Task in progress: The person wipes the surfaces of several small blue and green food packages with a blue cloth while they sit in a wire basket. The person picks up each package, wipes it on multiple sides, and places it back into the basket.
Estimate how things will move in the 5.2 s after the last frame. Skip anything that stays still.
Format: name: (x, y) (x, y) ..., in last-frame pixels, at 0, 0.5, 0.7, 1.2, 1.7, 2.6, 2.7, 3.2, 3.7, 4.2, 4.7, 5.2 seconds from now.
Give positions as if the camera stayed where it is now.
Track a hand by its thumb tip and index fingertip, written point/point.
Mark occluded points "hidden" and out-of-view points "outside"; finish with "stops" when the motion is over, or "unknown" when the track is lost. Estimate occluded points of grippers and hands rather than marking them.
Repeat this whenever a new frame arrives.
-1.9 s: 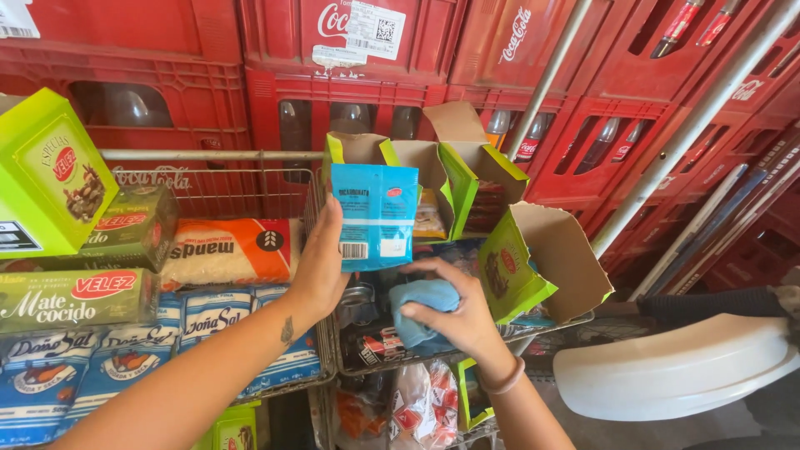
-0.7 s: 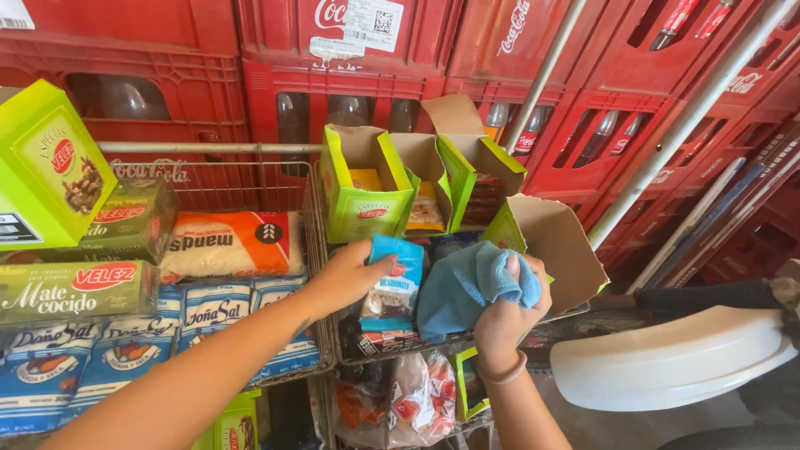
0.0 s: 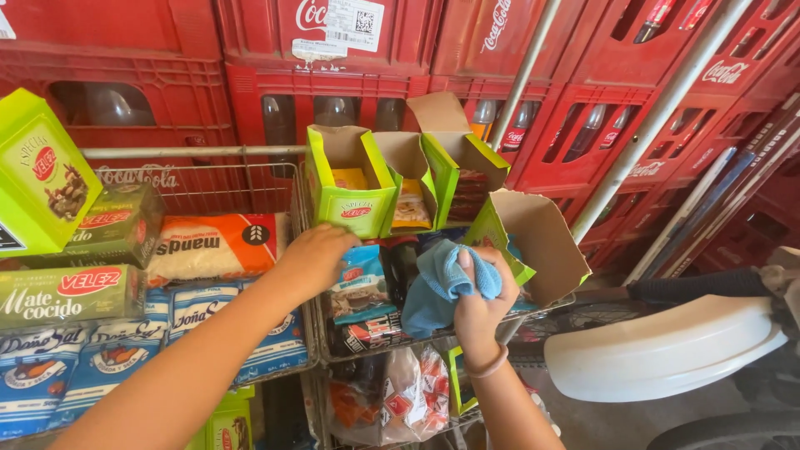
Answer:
blue cleaning cloth: (444, 285) (401, 275) (366, 275) (233, 213) (205, 297) stops
small blue bicarbonate packet: hidden hidden hidden hidden hidden hidden hidden (524, 253) (586, 203) (421, 276) stops
left hand: (344, 265)/(357, 248) (415, 331)/(411, 260) (381, 266)/(387, 225) (237, 190)/(251, 182) (292, 269)/(300, 213) (371, 284)/(355, 287) (370, 282)/(354, 286) (364, 275)/(345, 285) (368, 279)/(349, 286) (364, 284)/(363, 281) stops
right hand: (462, 251)/(458, 257) (406, 280)/(409, 242) (384, 292)/(392, 239) (422, 264)/(417, 262) (416, 263)/(411, 263) (517, 284)/(511, 254) (539, 286)/(515, 246) (525, 264)/(527, 246) (615, 180)/(632, 173) (416, 230)/(409, 217) (411, 240)/(410, 223) (413, 306)/(401, 273)

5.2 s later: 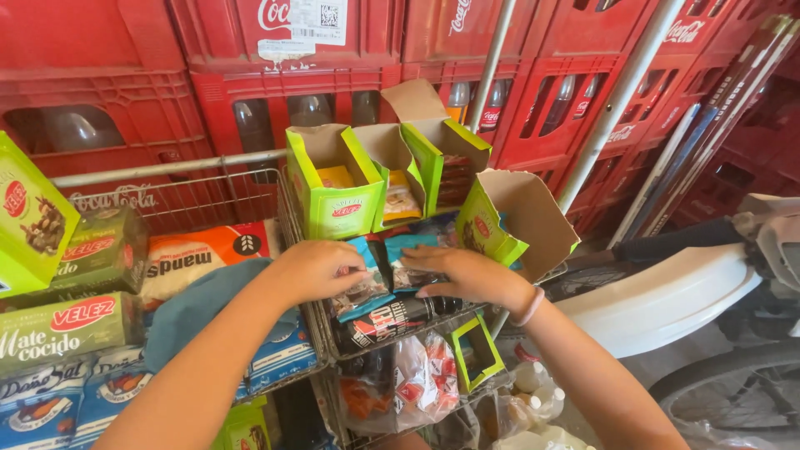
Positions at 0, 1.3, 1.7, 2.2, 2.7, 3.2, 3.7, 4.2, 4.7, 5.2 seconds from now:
blue cleaning cloth: (200, 312) (200, 312) (200, 312) (200, 312) (200, 312) (200, 312) (228, 305) (339, 323) (384, 275) (408, 299)
small blue bicarbonate packet: hidden hidden hidden (543, 167) (313, 199) (207, 155) (204, 157) (224, 162) (235, 168) (268, 183)
left hand: (362, 279)/(358, 281) (362, 279)/(361, 277) (362, 277)/(362, 277) (371, 263)/(375, 240) (318, 182)/(335, 205) (168, 158)/(207, 183) (170, 145)/(209, 178) (190, 150)/(222, 178) (208, 151)/(227, 192) (252, 163)/(258, 204)
right hand: (415, 293)/(399, 263) (493, 257)/(507, 226) (493, 238)/(505, 216) (566, 152)/(579, 136) (329, 174)/(338, 131) (249, 330)/(219, 271) (266, 300)/(234, 265) (384, 289)/(349, 275) (401, 216)/(416, 204) (411, 233)/(409, 246)

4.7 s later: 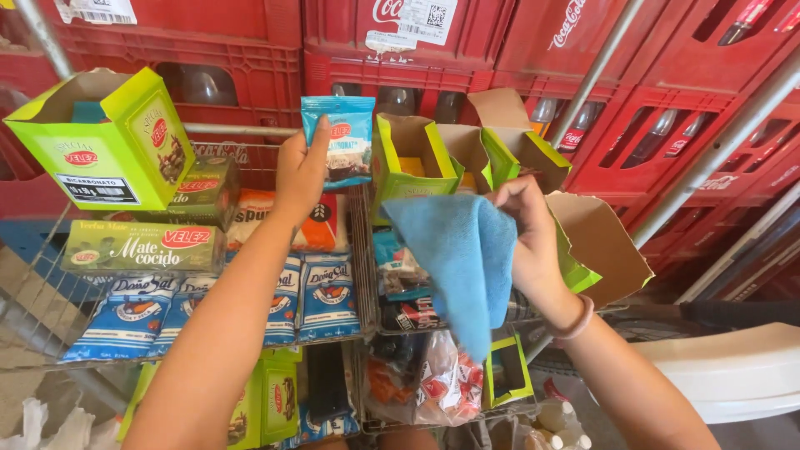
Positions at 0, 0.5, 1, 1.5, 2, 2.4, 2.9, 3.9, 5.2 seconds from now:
blue cleaning cloth: (462, 260) (474, 290) (455, 323) (536, 222) (410, 202) (423, 164) (407, 194) (417, 181) (413, 221)
small blue bicarbonate packet: (339, 141) (364, 159) (365, 160) (401, 187) (412, 173) (391, 189) (403, 170) hidden (383, 173)
left hand: (321, 121)/(327, 161) (355, 139)/(350, 177) (359, 137)/(356, 178) (373, 155)/(397, 171) (378, 178)/(401, 183) (373, 162)/(406, 165) (369, 161)/(401, 169) (379, 171)/(403, 187) (352, 150)/(381, 162)
right hand: (482, 213)/(499, 204) (484, 232)/(478, 245) (499, 295)/(494, 278) (558, 209)/(591, 209) (390, 269)/(364, 222) (422, 201)/(403, 172) (403, 237)/(384, 217) (403, 229)/(387, 207) (405, 279)/(388, 252)

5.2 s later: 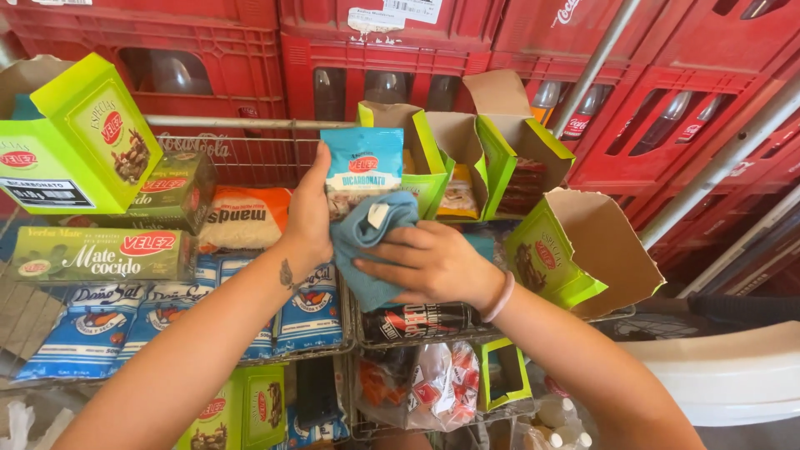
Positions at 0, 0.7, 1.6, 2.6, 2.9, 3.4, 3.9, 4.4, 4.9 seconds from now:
blue cleaning cloth: (375, 247) (382, 211) (464, 180) (434, 222) (422, 234) (431, 225) (396, 214) (462, 178) (391, 245)
small blue bicarbonate packet: (362, 172) (379, 170) (365, 173) (383, 198) (366, 183) (394, 194) (380, 177) (392, 202) (392, 194)
left hand: (325, 147)/(360, 160) (341, 153)/(378, 173) (318, 142)/(354, 155) (414, 223)/(378, 147) (366, 179)/(400, 165) (400, 160)/(372, 185) (345, 166)/(389, 165) (369, 176)/(385, 173) (367, 160)/(404, 187)
right hand: (383, 299)/(364, 265) (379, 248)/(356, 230) (455, 177)/(479, 147) (397, 248)/(406, 245) (398, 241)/(407, 225) (403, 253)/(430, 226) (389, 242)/(368, 231) (459, 168)/(472, 140) (397, 270)/(377, 248)

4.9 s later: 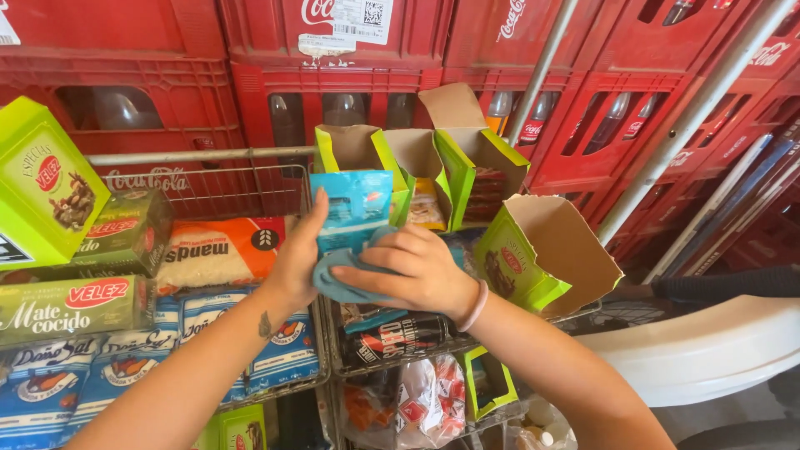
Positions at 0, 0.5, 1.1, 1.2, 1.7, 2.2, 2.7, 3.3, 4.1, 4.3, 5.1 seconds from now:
blue cleaning cloth: (354, 269) (394, 225) (361, 253) (354, 262) (394, 231) (358, 263) (383, 277) (359, 266) (395, 248) (383, 277) (395, 258)
small blue bicarbonate packet: (351, 216) (356, 234) (356, 226) (356, 226) (346, 226) (337, 216) (337, 217) (368, 224) (307, 201) (312, 203) (330, 188)
left hand: (323, 185)/(364, 209) (337, 202)/(373, 226) (326, 207)/(366, 219) (327, 206)/(361, 217) (325, 191)/(348, 200) (303, 189)/(340, 195) (305, 181)/(345, 192) (342, 207)/(354, 207) (257, 183)/(299, 165) (267, 184)/(295, 169) (302, 183)/(313, 167)
right hand: (362, 294)/(340, 273) (386, 210)/(387, 184) (355, 256)/(349, 234) (349, 281)/(339, 259) (386, 228)/(391, 202) (350, 284)/(353, 264) (372, 287)/(372, 267) (347, 282)/(347, 261) (374, 210)/(391, 215) (351, 241)/(360, 230) (392, 215)/(392, 219)

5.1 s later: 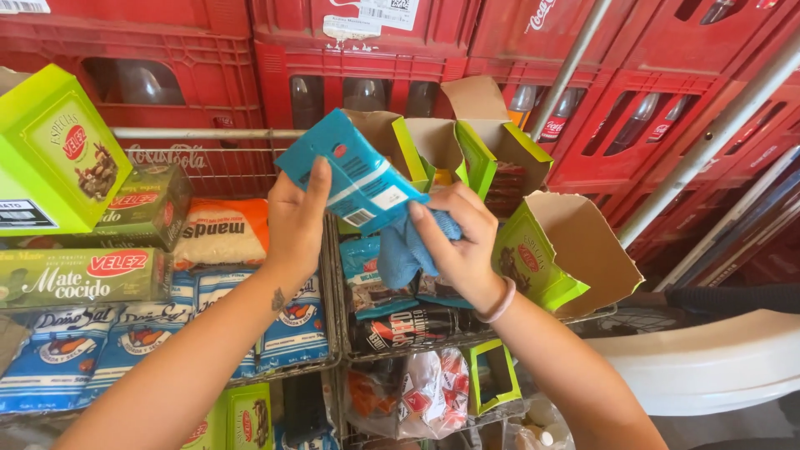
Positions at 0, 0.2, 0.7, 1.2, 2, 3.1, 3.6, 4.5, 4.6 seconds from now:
blue cleaning cloth: (412, 247) (419, 243) (397, 276) (451, 283) (459, 304) (505, 300) (448, 262) (361, 226) (366, 214)
small blue bicarbonate packet: (442, 289) (442, 289) hidden hidden (435, 255) (450, 251) (384, 201) (372, 192) (377, 195)
small blue bicarbonate packet: (350, 172) (359, 174) (351, 187) (372, 233) (378, 284) stops
left hand: (323, 166)/(334, 151) (344, 169)/(349, 159) (321, 164)/(346, 161) (265, 143)/(281, 135) (312, 158)/(327, 153) (334, 174)/(348, 168) (361, 192)/(382, 189) (334, 177)/(375, 200) (329, 178)/(364, 194)
right hand: (412, 204)/(411, 208) (432, 189)/(425, 199) (372, 228)/(376, 221) (405, 257)/(416, 250) (417, 271)/(423, 259) (472, 254)/(476, 260) (413, 205)/(417, 211) (340, 263)/(336, 230) (362, 238)/(351, 213)

